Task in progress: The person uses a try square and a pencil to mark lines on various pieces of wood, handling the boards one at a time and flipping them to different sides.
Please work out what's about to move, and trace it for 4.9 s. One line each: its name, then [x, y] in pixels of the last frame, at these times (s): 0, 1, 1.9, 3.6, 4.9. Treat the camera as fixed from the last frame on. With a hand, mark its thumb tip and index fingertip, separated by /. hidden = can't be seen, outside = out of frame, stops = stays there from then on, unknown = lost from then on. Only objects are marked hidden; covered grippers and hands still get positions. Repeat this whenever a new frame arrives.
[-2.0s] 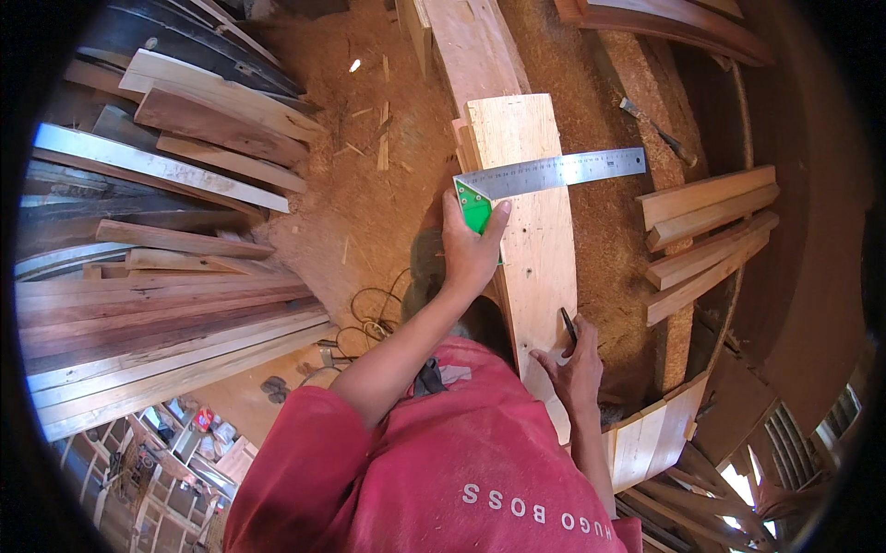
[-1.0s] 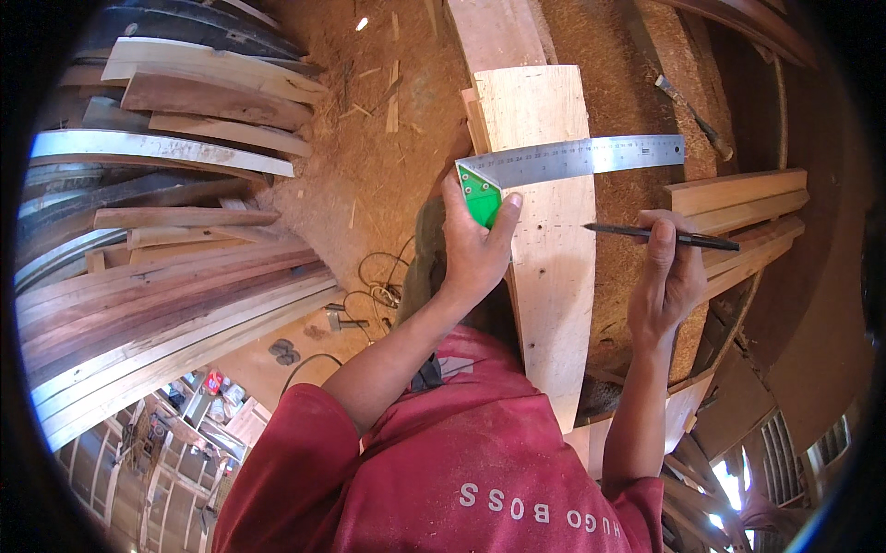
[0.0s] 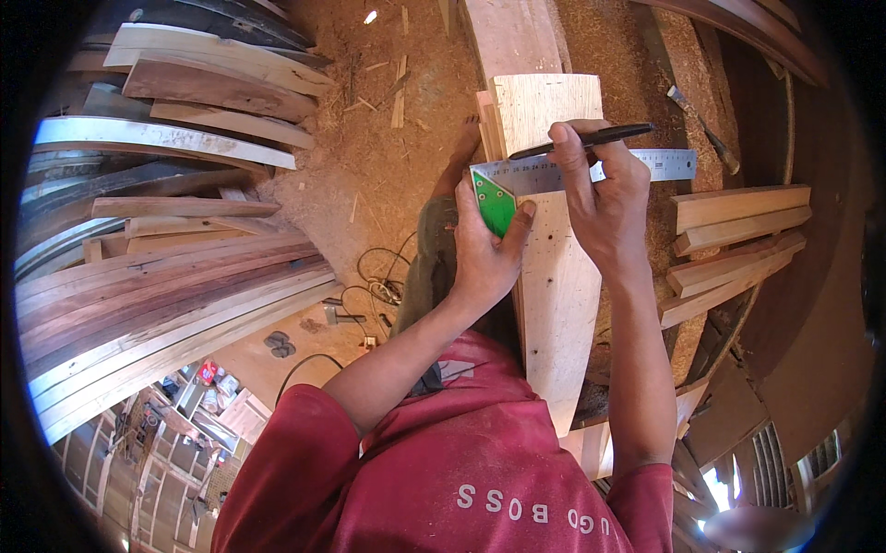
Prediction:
steel try square with green handle: [537, 174] [589, 168] [546, 141] [543, 143] [435, 10]
black marking pen: [581, 141] [473, 139] [560, 248] [678, 116] [536, 428]
pale wooden board: [556, 256] [556, 256] [556, 256] [556, 256] [532, 292]
left hand: [529, 204]/[497, 179] [537, 212]/[497, 162] [527, 169]/[497, 149] [525, 172]/[496, 151] [485, 50]/[470, 42]
right hand: [558, 131]/[559, 134] [454, 159]/[471, 149] [555, 257]/[565, 256] [663, 97]/[661, 105] [535, 422]/[531, 420]

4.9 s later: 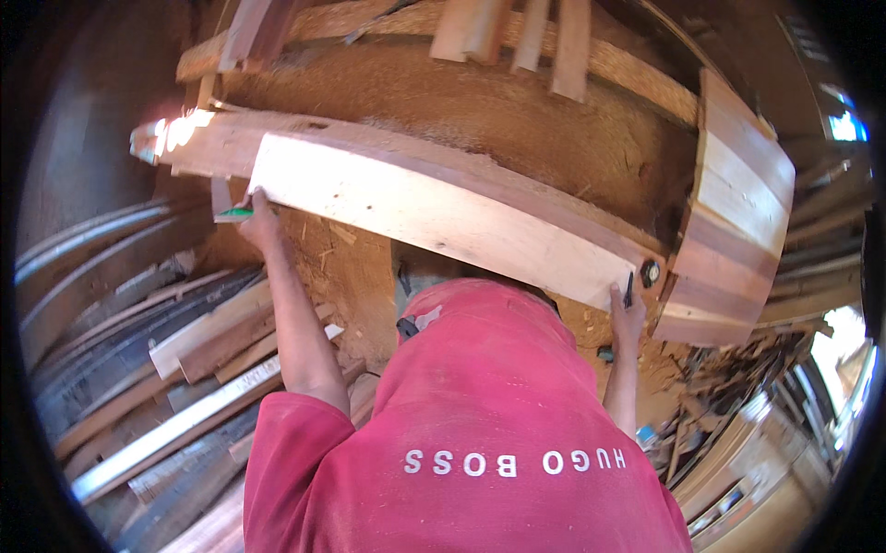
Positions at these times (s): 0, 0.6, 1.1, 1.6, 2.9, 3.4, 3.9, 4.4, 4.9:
steel try square with green handle: [226, 206] [247, 126] [595, 252] [595, 254] [614, 254] stops
black marking pen: [629, 289] [636, 250] [697, 315] [638, 298] [635, 295] [632, 296] [632, 295] [632, 292] [618, 343]
pale wooden board: [443, 218] [490, 227] [507, 236] stops
left hand: [255, 187]/[253, 191] [272, 135]/[260, 144] [583, 235]/[583, 204] [586, 246]/[594, 210] [602, 252]/[610, 218] [601, 255]/[610, 218] [603, 252]/[612, 219] stops
right hand: [617, 286]/[621, 289] [623, 256]/[632, 262] [696, 299]/[693, 291] [652, 302]/[630, 281] [624, 278]/[630, 279] [619, 278]/[628, 279] [620, 278]/[630, 278] [620, 275]/[630, 274] [606, 324]/[616, 321]

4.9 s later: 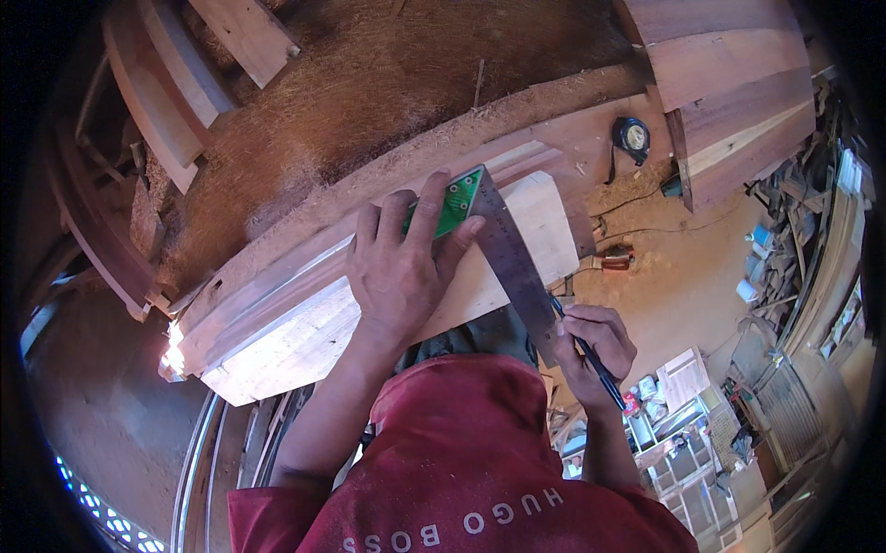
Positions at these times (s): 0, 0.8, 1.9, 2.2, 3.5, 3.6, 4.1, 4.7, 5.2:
steel try square with green handle: [498, 235] [349, 260] [249, 378] [249, 375] [255, 372] [255, 372] [252, 375] [272, 397] [273, 395]
black marking pen: [588, 353] [710, 237] [222, 313] [219, 313] [217, 310] [216, 310] [215, 316] [222, 402] [227, 396]
left hand: [474, 225]/[445, 174] [338, 274]/[288, 255] [253, 336]/[218, 334] [252, 333]/[221, 333] [242, 332]/[223, 333] [242, 333]/[223, 333] [242, 334]/[222, 333] [226, 335]/[211, 331] [218, 341]/[207, 333]
right hand: [562, 324]/[571, 320] [670, 231]/[674, 188] [238, 338]/[239, 332] [236, 340]/[237, 333] [235, 335]/[235, 326] [235, 335]/[234, 326] [229, 336]/[230, 329] [229, 413]/[226, 403] [236, 408]/[232, 397]

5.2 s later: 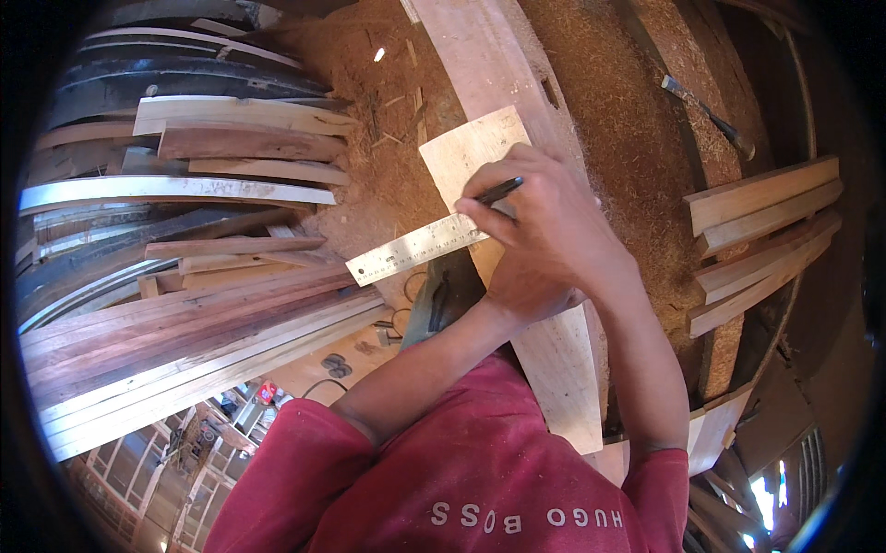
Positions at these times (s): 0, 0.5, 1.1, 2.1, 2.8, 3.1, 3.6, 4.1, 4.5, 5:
steel try square with green handle: [443, 236] [441, 238] [488, 216] [674, 468] [606, 438] [562, 452] [535, 453] [576, 420] stops
black marking pen: [494, 192] [479, 192] [615, 157] [635, 496] [568, 485] [534, 476] [472, 455] [529, 413] [534, 416] [536, 421]
pale wooden board: [548, 339] [548, 339] [548, 339] [568, 336] [717, 26] [778, 61] [770, 94] stops
left hand: [602, 263]/[601, 207] [602, 273]/[605, 216] [594, 274]/[597, 238] [525, 348]/[599, 330] [729, 60]/[722, 2] [765, 118]/[765, 77] [586, 340]/[615, 332] [532, 413]/[564, 427] [531, 400]/[564, 420] [536, 399]/[563, 420]
right hand: [468, 209]/[483, 196] [464, 211]/[471, 197] [602, 172]/[602, 172] [641, 490]/[644, 475] [560, 478]/[561, 462] [515, 482]/[518, 467] [494, 455]/[490, 448] [543, 412]/[544, 402] [549, 417]/[552, 407] [548, 426]/[552, 413]

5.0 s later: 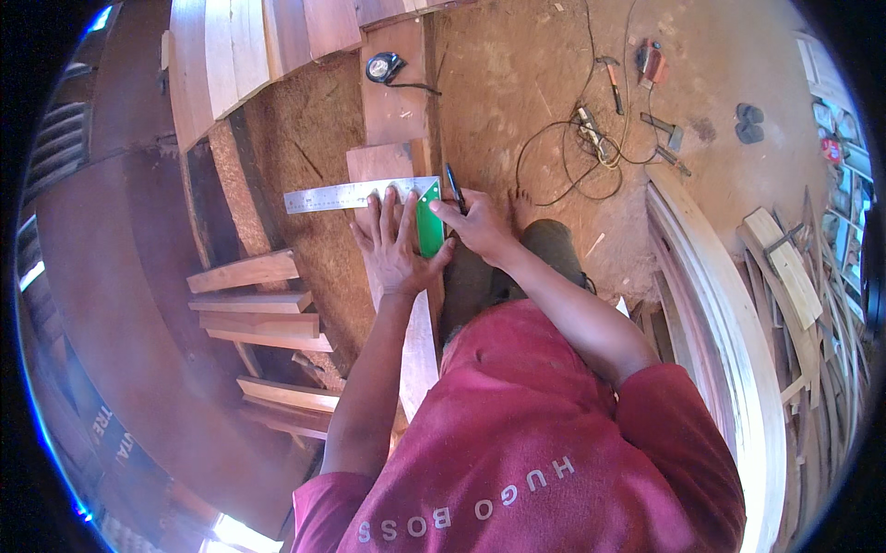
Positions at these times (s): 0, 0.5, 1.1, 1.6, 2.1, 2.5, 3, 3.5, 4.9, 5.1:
steel try square with green handle: [388, 192] [388, 193] [388, 193] [388, 195] [390, 192] [389, 193] [389, 192] [365, 193] [387, 190] [386, 178]
black marking pen: [455, 191] [458, 193] [457, 193] [476, 177] [458, 111] [461, 119] [428, 136] [363, 167] [523, 153] [549, 163]
right hand: [432, 204]/[431, 205] [436, 206]/[432, 209] [435, 206]/[431, 207] [452, 185]/[450, 186] [438, 105]/[443, 116] [438, 118]/[443, 123] [408, 144]/[414, 137] [353, 181]/[358, 176] [508, 156]/[511, 149] [535, 165]/[538, 158]

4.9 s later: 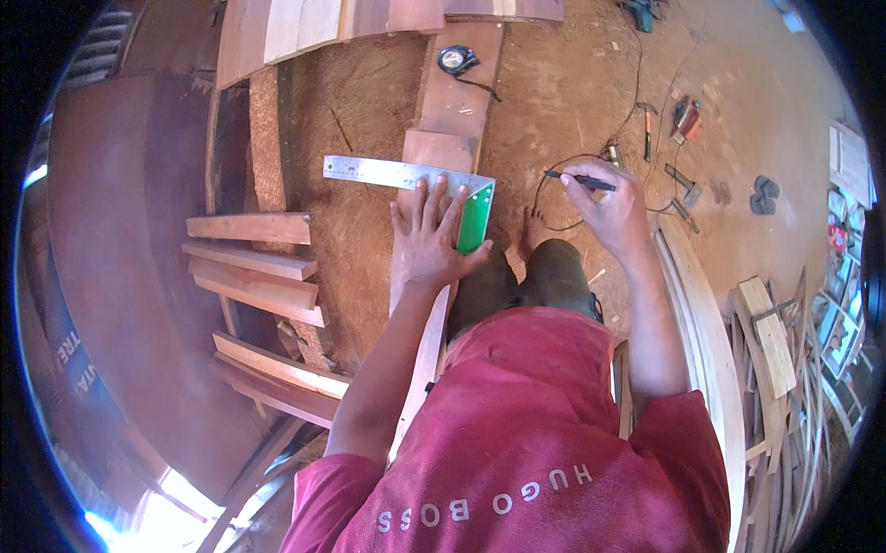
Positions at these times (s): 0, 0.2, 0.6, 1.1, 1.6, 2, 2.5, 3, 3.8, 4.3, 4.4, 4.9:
steel try square with green handle: [433, 178] [436, 166] [439, 159] [439, 159] [415, 154] [433, 158] [428, 158] [445, 200] [406, 404] [426, 389] [424, 384] [412, 386]
black marking pen: [581, 180] [599, 194] [602, 188] [550, 157] [422, 123] [499, 136] [456, 135] [581, 218] [436, 297] [389, 276] [395, 294] [413, 320]
left hand: [486, 246]/[467, 189] [486, 231]/[468, 173] [488, 225]/[468, 167] [487, 226]/[467, 168] [493, 225]/[465, 174] [493, 226]/[469, 169] [494, 226]/[470, 170] [476, 263]/[455, 227] [423, 427]/[427, 418] [454, 396]/[456, 388] [451, 392]/[453, 384] [423, 385]/[440, 383]
right hand: [568, 178]/[571, 172] [586, 193]/[590, 187] [588, 187]/[591, 181] [528, 158]/[530, 151] [407, 135]/[412, 130] [480, 146]/[485, 139] [446, 144]/[451, 137] [568, 212]/[565, 217] [433, 314]/[431, 303] [394, 290]/[388, 275] [401, 303]/[392, 292] [412, 320]/[403, 316]

